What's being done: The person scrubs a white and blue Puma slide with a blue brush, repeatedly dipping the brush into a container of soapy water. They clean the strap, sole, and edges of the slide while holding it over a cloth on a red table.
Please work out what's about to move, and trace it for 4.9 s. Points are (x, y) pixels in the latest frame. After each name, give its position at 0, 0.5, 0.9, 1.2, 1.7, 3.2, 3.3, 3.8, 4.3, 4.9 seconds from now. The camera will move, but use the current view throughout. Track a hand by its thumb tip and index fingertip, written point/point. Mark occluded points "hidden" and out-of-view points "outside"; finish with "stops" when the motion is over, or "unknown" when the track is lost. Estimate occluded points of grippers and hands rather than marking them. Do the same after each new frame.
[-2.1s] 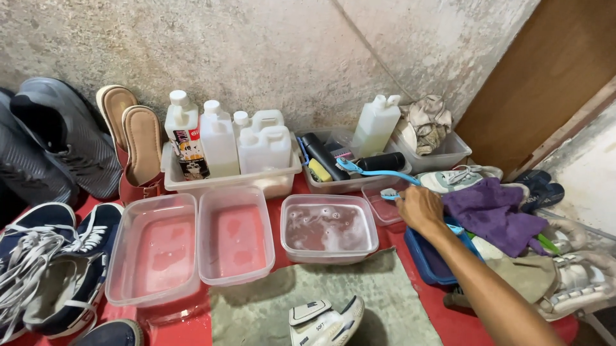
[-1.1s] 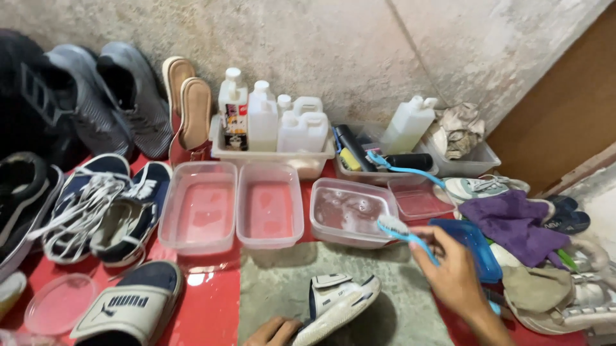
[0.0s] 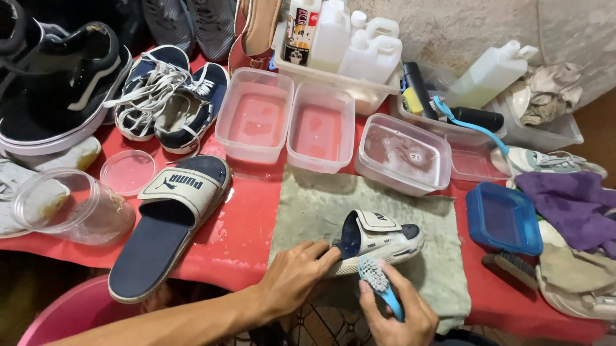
blue brush with white bristles: (386, 292) (385, 298) (418, 283) (410, 287) (406, 291) (403, 285) (431, 276) (431, 271) (430, 277) (384, 293)
left hand: (328, 276)/(332, 259) (313, 273)/(336, 258) (309, 273)/(331, 264) (318, 270)/(331, 261) (318, 270)/(330, 259) (319, 271)/(331, 259) (315, 268)/(329, 260) (316, 268)/(331, 260) (316, 268)/(332, 262) (321, 271)/(332, 262)
right hand: (367, 278)/(381, 263) (364, 285)/(380, 268) (391, 273)/(411, 257) (390, 276)/(412, 257) (386, 282)/(409, 262) (382, 276)/(396, 255) (415, 261)/(429, 248) (415, 260)/(428, 245) (414, 263)/(428, 250) (363, 284)/(379, 262)

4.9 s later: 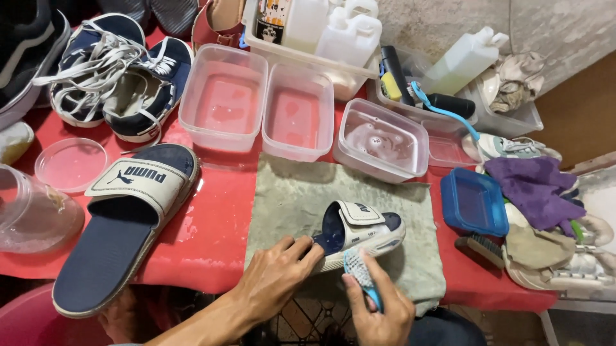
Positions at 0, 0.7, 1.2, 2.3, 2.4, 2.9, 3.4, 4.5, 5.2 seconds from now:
blue brush with white bristles: (368, 285) (357, 287) (365, 288) (417, 262) (415, 261) (405, 255) (408, 251) (409, 254) (414, 254)
left hand: (301, 266)/(313, 256) (296, 262)/(311, 256) (300, 263)/(311, 255) (327, 271)/(328, 248) (326, 268)/(328, 249) (326, 273)/(330, 237) (321, 264)/(328, 238) (315, 266)/(333, 240) (307, 269)/(353, 230)
right hand: (346, 278)/(362, 255) (334, 282)/(353, 255) (344, 280)/(363, 257) (397, 246)/(412, 233) (392, 246)/(403, 232) (383, 244)/(394, 222) (386, 241)/(399, 219) (386, 242)/(396, 221) (392, 244)/(405, 224)

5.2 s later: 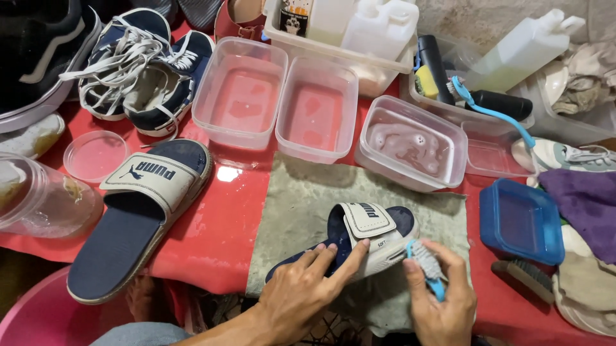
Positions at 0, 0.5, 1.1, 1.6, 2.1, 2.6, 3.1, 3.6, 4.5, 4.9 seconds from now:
blue brush with white bristles: (433, 279) (405, 288) (388, 295) (379, 295) (413, 276) (423, 268) (415, 275) (423, 274) (419, 284) (450, 263)
left hand: (311, 279)/(363, 243) (326, 268)/(365, 246) (324, 279)/(361, 238) (326, 274)/(357, 230) (327, 279)/(353, 225) (330, 278)/(353, 226) (330, 280)/(356, 229) (329, 280)/(355, 226) (317, 252)/(360, 237) (323, 249)/(361, 241)
right hand: (408, 264)/(426, 243) (380, 274)/(389, 254) (361, 281)/(370, 263) (352, 282)/(365, 263) (388, 261)/(405, 244) (399, 253)/(414, 237) (391, 266)/(400, 244) (396, 262)/(402, 241) (388, 270)/(394, 247) (426, 242)/(431, 228)

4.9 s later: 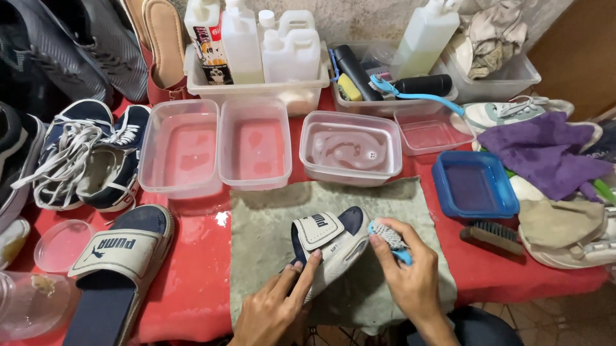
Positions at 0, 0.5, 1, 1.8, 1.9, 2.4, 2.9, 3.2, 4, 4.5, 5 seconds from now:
blue brush with white bristles: (399, 250) (371, 277) (327, 313) (336, 307) (337, 301) (334, 301) (373, 265) (371, 263) (349, 292) (355, 286) (355, 289)
left hand: (288, 272)/(315, 255) (291, 275)/(318, 257) (301, 303)/(312, 252) (303, 297)/(306, 243) (310, 293)/(307, 244) (302, 293)/(307, 244) (304, 295)/(304, 241) (304, 292)/(301, 239) (308, 295)/(306, 243) (294, 301)/(310, 245) (290, 304)/(309, 248)
right hand: (373, 238)/(377, 223) (343, 274)/(348, 249) (309, 304)/(310, 289) (309, 298)/(315, 278) (311, 296)/(317, 275) (309, 298)/(315, 276) (349, 255)/(360, 236) (346, 257)/(357, 235) (323, 286)/(327, 265) (327, 284)/(330, 256) (329, 282)/(334, 257)

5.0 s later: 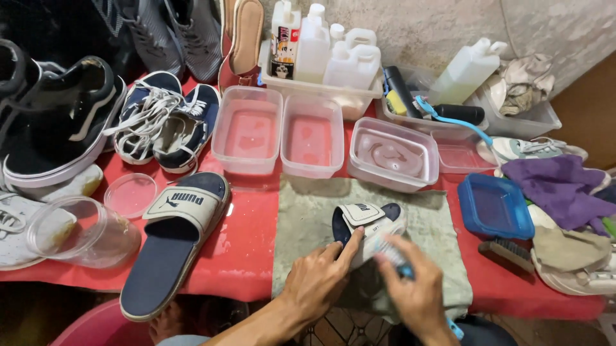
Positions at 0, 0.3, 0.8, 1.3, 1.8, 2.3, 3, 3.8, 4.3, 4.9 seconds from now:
blue brush with white bristles: (401, 266) (378, 287) (361, 294) (362, 297) (348, 298) (363, 294) (363, 283) (355, 279) (363, 281) (398, 266)
left hand: (333, 276)/(360, 228) (339, 285)/(346, 232) (330, 283)/(336, 248) (332, 282)/(337, 252) (325, 279)/(334, 246) (336, 282)/(334, 250) (333, 278)/(333, 250) (337, 276)/(335, 248) (334, 277)/(335, 247) (329, 282)/(335, 253)
right hand: (378, 258)/(384, 237) (356, 280)/(361, 259) (337, 282)/(347, 262) (341, 282)/(351, 264) (327, 287)/(335, 266) (345, 280)/(355, 262) (341, 273)/(352, 254) (333, 275)/(338, 254) (341, 275)/(346, 253) (373, 259)/(380, 238)

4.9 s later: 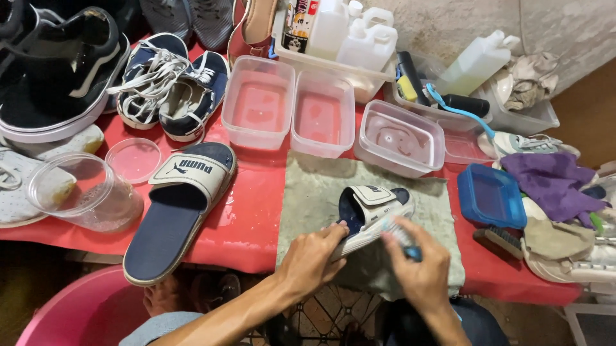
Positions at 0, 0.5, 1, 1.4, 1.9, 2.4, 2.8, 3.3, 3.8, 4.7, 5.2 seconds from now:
blue brush with white bristles: (408, 247) (371, 267) (390, 248) (369, 259) (381, 251) (386, 248) (413, 237) (429, 219) (413, 238) (370, 263) (361, 271)
left hand: (335, 260)/(344, 233) (339, 252)/(341, 223) (341, 256)/(346, 222) (344, 250)/(344, 222) (340, 256)/(345, 225) (340, 256)/(344, 224) (339, 254)/(344, 222) (339, 255)/(345, 224) (339, 254)/(344, 222) (339, 247)/(342, 221) (346, 269)/(344, 237)
right hand: (383, 239)/(392, 219) (350, 263)/(359, 242) (373, 235)/(386, 220) (345, 250)/(356, 232) (359, 240)/(367, 225) (363, 242)/(370, 222) (394, 227)/(404, 210) (410, 204)/(416, 193) (396, 221)/(406, 209) (348, 255)/(358, 236) (340, 259)/(352, 242)

